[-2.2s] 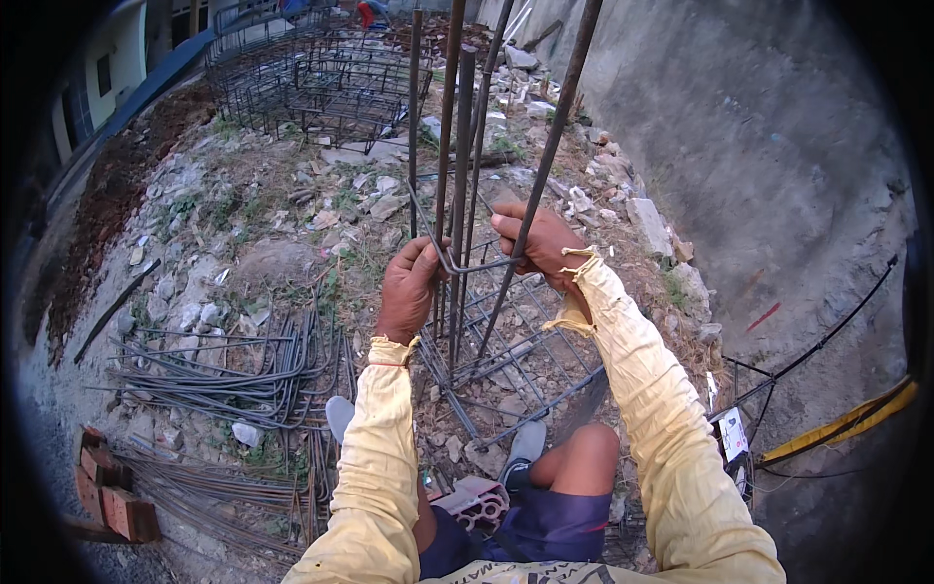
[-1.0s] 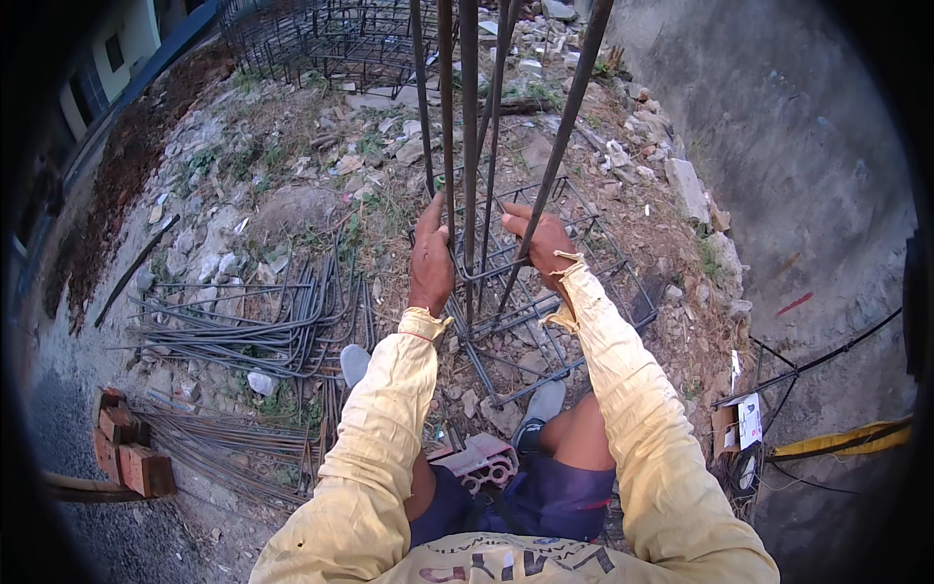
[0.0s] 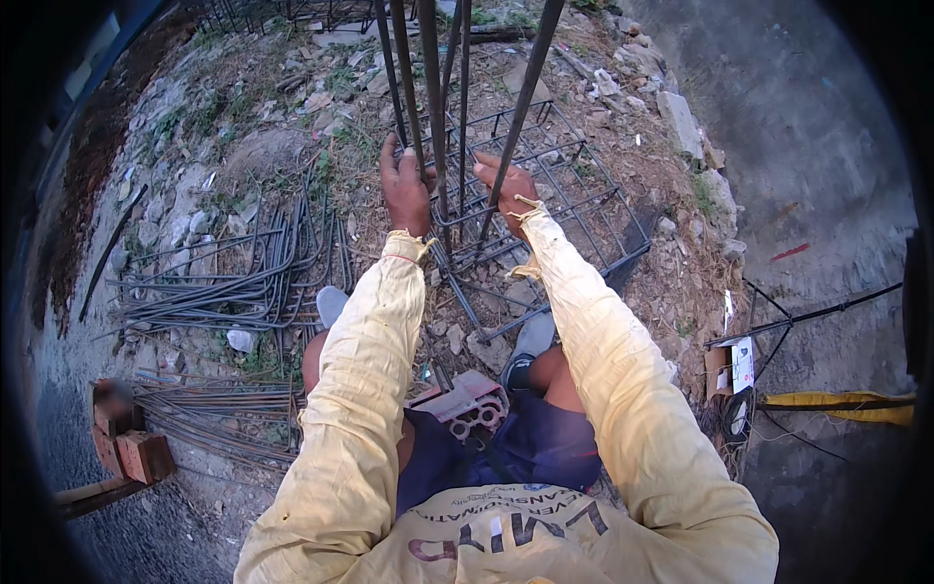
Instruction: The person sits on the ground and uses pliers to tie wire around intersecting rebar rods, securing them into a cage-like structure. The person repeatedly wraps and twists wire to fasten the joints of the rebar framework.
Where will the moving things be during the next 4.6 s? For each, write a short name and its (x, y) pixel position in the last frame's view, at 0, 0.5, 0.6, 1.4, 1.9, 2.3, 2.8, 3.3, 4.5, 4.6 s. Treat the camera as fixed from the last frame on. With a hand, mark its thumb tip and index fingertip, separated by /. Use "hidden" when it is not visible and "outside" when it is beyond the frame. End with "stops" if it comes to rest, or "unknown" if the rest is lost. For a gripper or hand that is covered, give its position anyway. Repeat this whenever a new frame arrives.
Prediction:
left hand: (407, 157)/(406, 140) (400, 156)/(412, 153) (403, 159)/(411, 153) (412, 175)/(433, 176) (413, 177)/(438, 181) (416, 185)/(436, 193) (403, 167)/(426, 179) (409, 160)/(422, 164) (418, 197)/(442, 200) (414, 189)/(439, 194)
right hand: (479, 163)/(476, 154) (475, 169)/(473, 163) (477, 170)/(475, 164) (477, 151)/(479, 177) (476, 157)/(480, 179) (482, 175)/(477, 181) (475, 156)/(472, 174) (466, 147)/(473, 167) (477, 171)/(469, 177) (477, 166)/(468, 180)

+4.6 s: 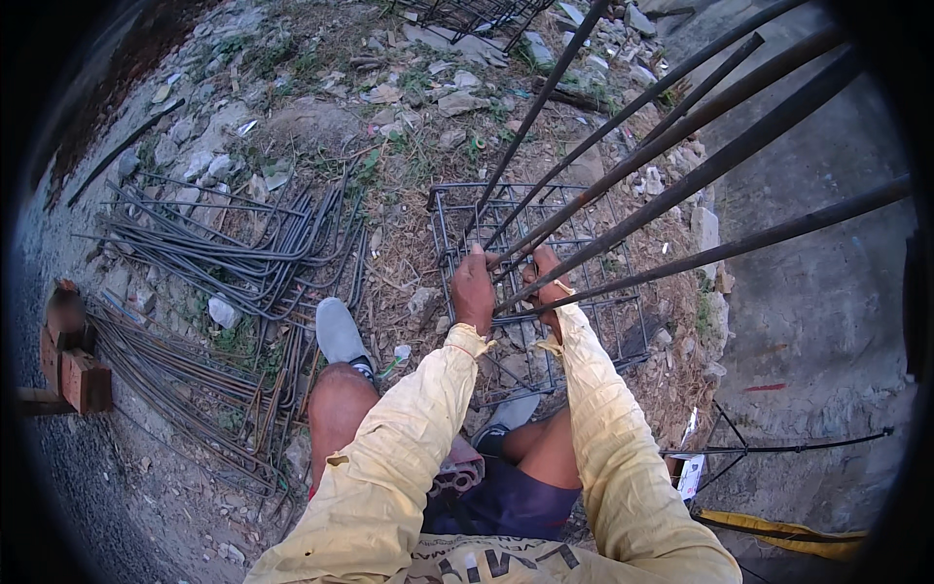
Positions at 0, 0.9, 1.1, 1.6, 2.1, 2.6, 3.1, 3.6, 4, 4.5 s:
thin tie wire piece: hidden hidden hidden hidden hidden (509, 410) (511, 401) (498, 343) (492, 311) (477, 319)
left hand: (472, 245)/(491, 257) (467, 224)/(489, 245) (442, 233)/(465, 242) (412, 382)/(400, 376) (416, 375)/(414, 377) (491, 405)/(491, 417) (499, 395)/(484, 394) (472, 312)/(464, 302) (478, 289)/(479, 289) (460, 295)/(462, 299)
right hand: (539, 244)/(522, 252) (535, 238)/(519, 249) (555, 270)/(544, 272) (640, 409)/(632, 411) (629, 470)/(622, 470) (536, 424)/(537, 403) (533, 419)/(532, 403) (536, 349)/(528, 353) (509, 325)/(504, 320) (518, 323)/(517, 319)

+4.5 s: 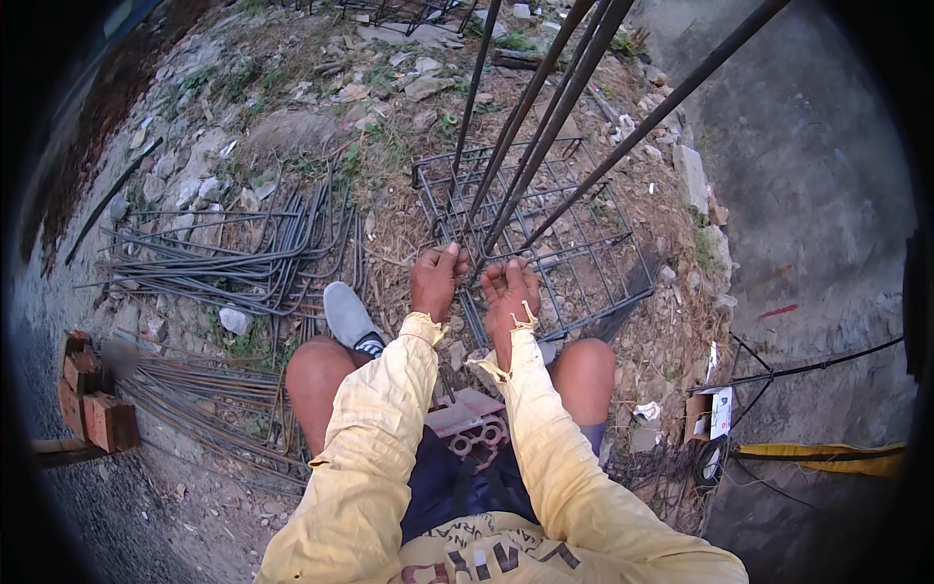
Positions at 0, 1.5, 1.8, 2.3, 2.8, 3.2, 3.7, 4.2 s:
left hand: (455, 248)/(459, 252) (500, 240)/(474, 237) (485, 247)/(480, 231) (468, 246)/(468, 240) (473, 261)/(469, 258) (480, 252)/(477, 260) (488, 262)/(480, 276) (484, 271)/(463, 276)
right hand: (515, 263)/(514, 261) (485, 269)/(479, 261) (486, 269)/(480, 260) (481, 270)/(481, 265) (480, 273)/(479, 268) (477, 274)/(476, 271) (479, 319)/(475, 311) (429, 395)/(439, 394)

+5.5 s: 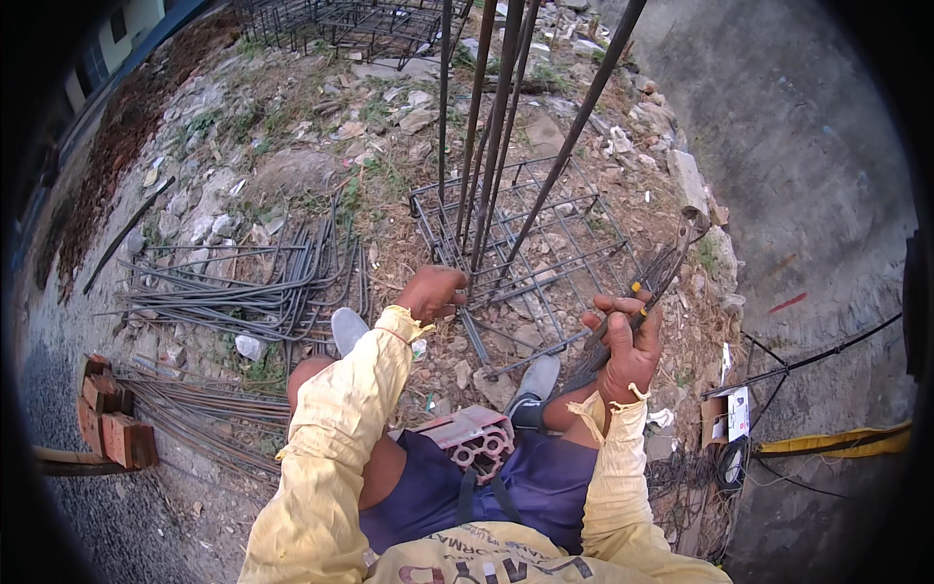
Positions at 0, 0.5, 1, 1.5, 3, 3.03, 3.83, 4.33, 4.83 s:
steel pliers: (655, 274) (489, 325) (479, 335) (467, 336) (456, 342) (456, 342) (521, 300) (514, 339) (509, 345)
thin tie wire piece: (468, 293) (472, 282) (472, 281) (471, 280) (472, 281) (471, 281) (472, 273) hidden hidden
left hand: (467, 278)/(469, 280) (469, 286)/(468, 281) (464, 285)/(465, 279) (462, 282)/(462, 279) (465, 279)/(463, 275) (464, 279)/(463, 275) (480, 277)/(511, 303) (511, 299)/(511, 322) (518, 305)/(525, 327)
right hand: (614, 320)/(613, 307) (488, 365)/(484, 343) (481, 363)/(472, 342) (467, 363)/(459, 340) (455, 354)/(449, 349) (455, 354)/(449, 349) (545, 339)/(540, 319) (515, 353)/(528, 350) (507, 349)/(497, 367)

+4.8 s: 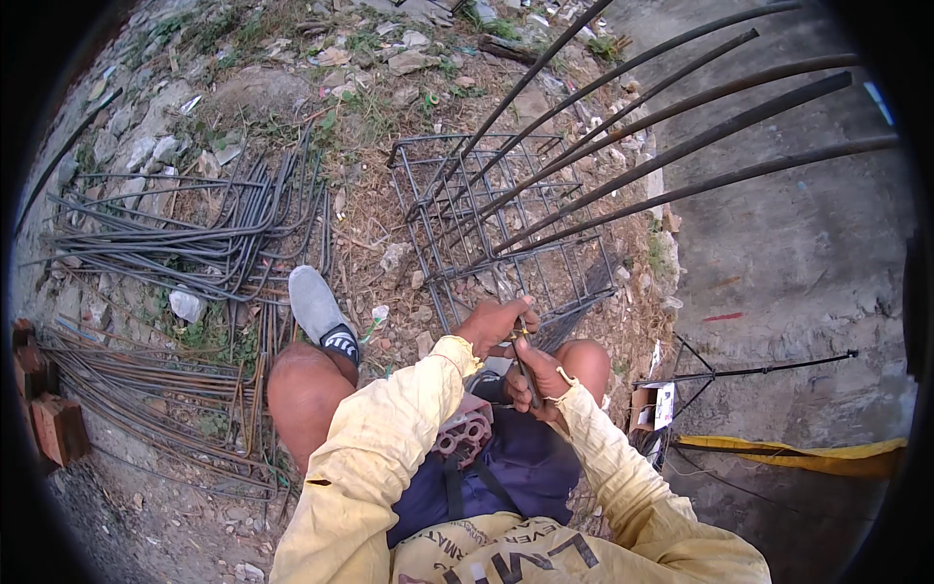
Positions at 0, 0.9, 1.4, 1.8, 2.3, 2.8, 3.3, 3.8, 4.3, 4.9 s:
steel pliers: (521, 339) (521, 336) (517, 312) (527, 320) (470, 295) (442, 258) (454, 336) (465, 330) (467, 318) (464, 315)
left hand: (529, 297)/(529, 319) (538, 302)/(523, 327) (535, 304)/(527, 326) (547, 292)/(527, 323) (487, 318)/(451, 311) (433, 280)/(411, 245) (480, 318)/(458, 315) (487, 317)/(472, 341) (483, 324)/(456, 337) (487, 322)/(456, 339)
right hand: (520, 344)/(502, 358) (512, 344)/(515, 355) (525, 352)/(525, 331) (529, 345)/(529, 339) (447, 318)/(426, 326) (394, 257)/(370, 270) (456, 338)/(430, 339) (448, 346)/(447, 357) (431, 349)/(428, 349) (439, 352)/(430, 352)

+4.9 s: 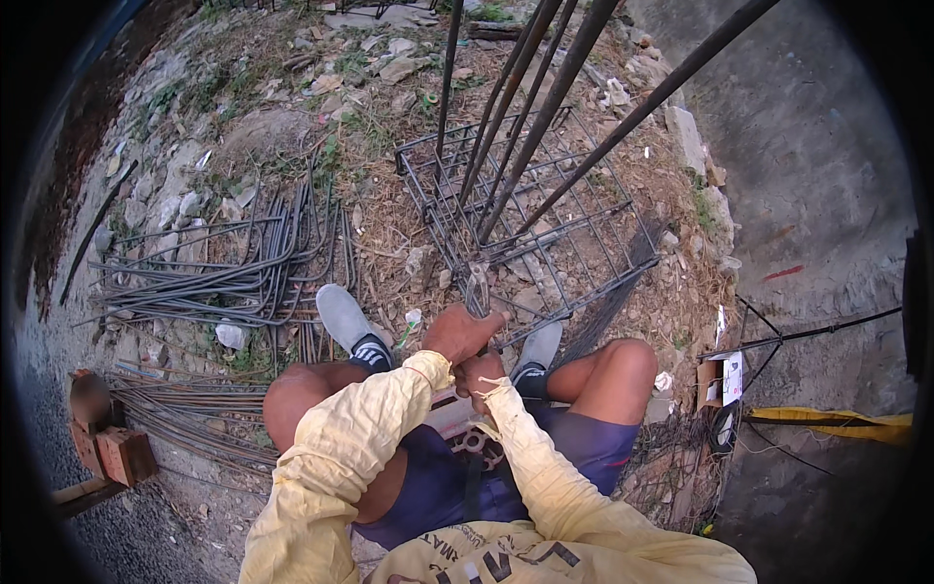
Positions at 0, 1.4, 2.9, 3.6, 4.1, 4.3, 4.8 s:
steel pliers: (479, 310) (488, 349) (693, 306) (619, 338) (517, 306) (512, 287) (508, 280)
thin tie wire piece: hidden hidden hidden (653, 346) (595, 246) (549, 221) (520, 223)
left hand: (499, 313)/(474, 334) (493, 359)/(473, 355) (711, 307)/(703, 277) (620, 296)/(630, 293) (524, 283)/(524, 287) (526, 265)/(518, 259) (520, 257)/(512, 252)
right hand: (457, 349)/(451, 350) (582, 353)/(579, 357) (766, 434)/(768, 427) (658, 352)/(661, 350) (616, 251)/(609, 246) (576, 221)/(566, 216) (527, 214)/(529, 207)

